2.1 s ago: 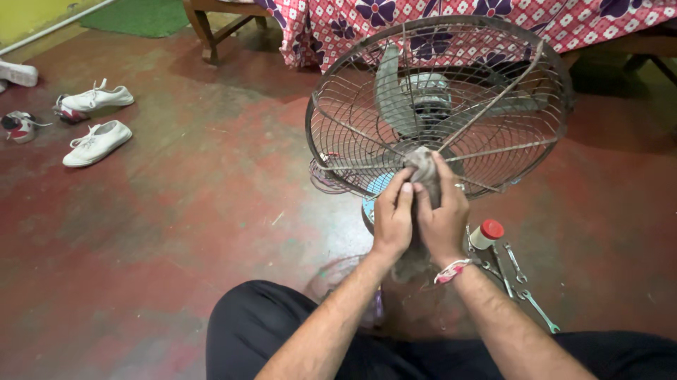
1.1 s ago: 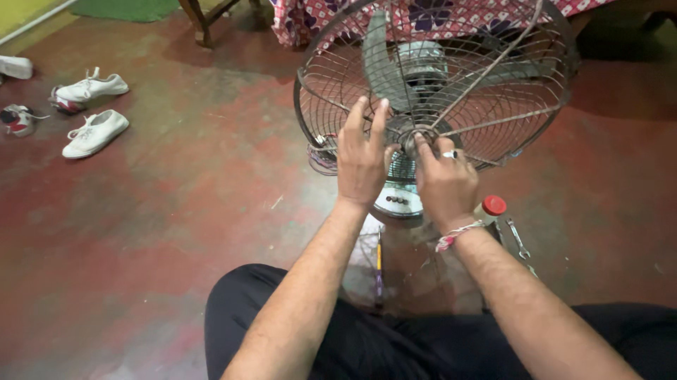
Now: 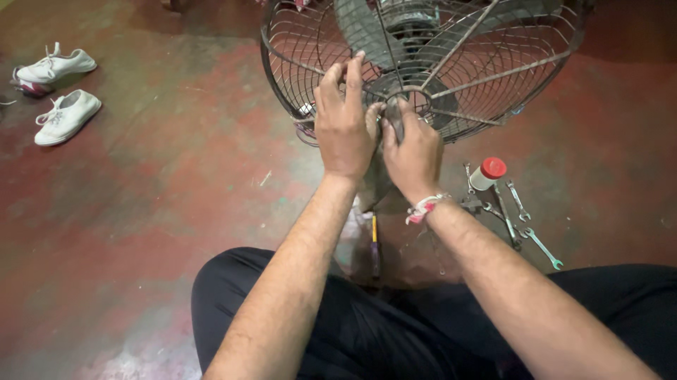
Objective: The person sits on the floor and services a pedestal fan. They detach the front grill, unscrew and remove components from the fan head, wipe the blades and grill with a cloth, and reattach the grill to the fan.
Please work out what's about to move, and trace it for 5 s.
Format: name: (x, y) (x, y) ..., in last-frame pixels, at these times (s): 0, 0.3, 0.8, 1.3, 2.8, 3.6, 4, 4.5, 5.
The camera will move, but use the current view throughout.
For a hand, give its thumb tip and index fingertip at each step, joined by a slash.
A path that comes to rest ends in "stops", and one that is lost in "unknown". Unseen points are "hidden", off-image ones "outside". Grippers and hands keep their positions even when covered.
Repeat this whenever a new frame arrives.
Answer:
grey cleaning cloth: (389, 132) (411, 124) (389, 137) (407, 99) (457, 83) (551, 58) (491, 130) (552, 77) (519, 115)
metal fan with wire grill and blue base: (410, 69) (413, 63) (412, 61) (412, 63) (400, 63) (401, 58) stops
left hand: (376, 107)/(356, 53) (380, 108)/(355, 55) (378, 104)/(356, 55) (374, 100)/(355, 54) (415, 95)/(409, 37) (413, 96)/(404, 40) stops
right hand: (385, 123)/(397, 97) (410, 130)/(420, 99) (389, 124)/(399, 101) (421, 125)/(412, 96) (447, 120)/(450, 97) (511, 88)/(536, 69) (487, 133)/(502, 125) (514, 102)/(530, 84) (497, 124)/(529, 113)

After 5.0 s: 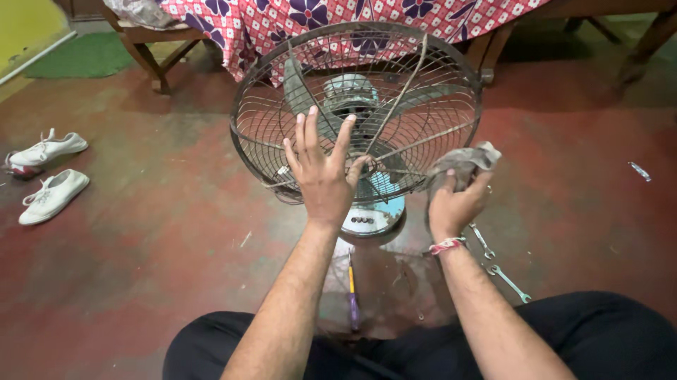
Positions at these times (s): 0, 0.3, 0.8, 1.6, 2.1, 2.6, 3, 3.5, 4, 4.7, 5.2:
grey cleaning cloth: (461, 166) (421, 191) (415, 194) (391, 273) stops
metal fan with wire grill and blue base: (357, 127) (357, 127) (360, 126) (364, 133) (368, 143) (370, 136) (366, 130) (365, 123) (358, 115) stops
left hand: (368, 161)/(351, 119) (368, 159)/(352, 117) (364, 158)/(357, 121) (348, 217)/(339, 215) (367, 257)/(351, 229) (374, 253)/(355, 221) (370, 247)/(354, 212) (369, 242)/(354, 206) (348, 229)/(332, 190) (332, 194)/(313, 152) (319, 170)/(295, 121)
right hand: (449, 173)/(473, 162) (414, 199)/(442, 180) (408, 194)/(424, 181) (385, 239)/(404, 221) (384, 240)/(391, 216) (382, 230)/(392, 207) (380, 226)/(392, 201) (380, 218)/(391, 193) (387, 210)/(394, 181) (396, 174)/(412, 134) (401, 145)/(426, 95)

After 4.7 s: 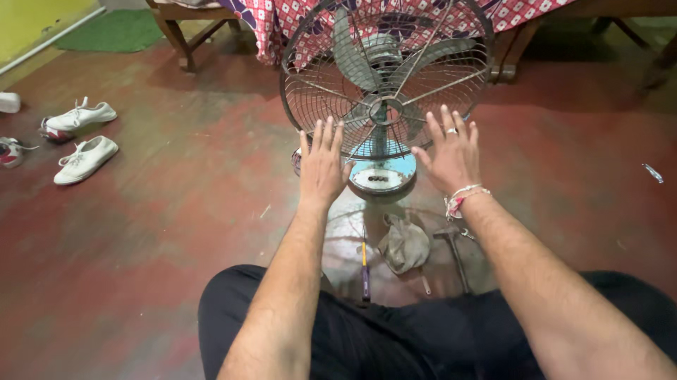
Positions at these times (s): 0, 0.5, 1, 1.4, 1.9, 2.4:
left hand: (353, 165)/(339, 122) (343, 139)/(327, 91) (336, 129)/(314, 78) stops
right hand: (414, 149)/(431, 112) (421, 121)/(448, 75) (426, 113)/(457, 63) (425, 113)/(458, 63) (427, 115)/(460, 66) (431, 112)/(468, 63)

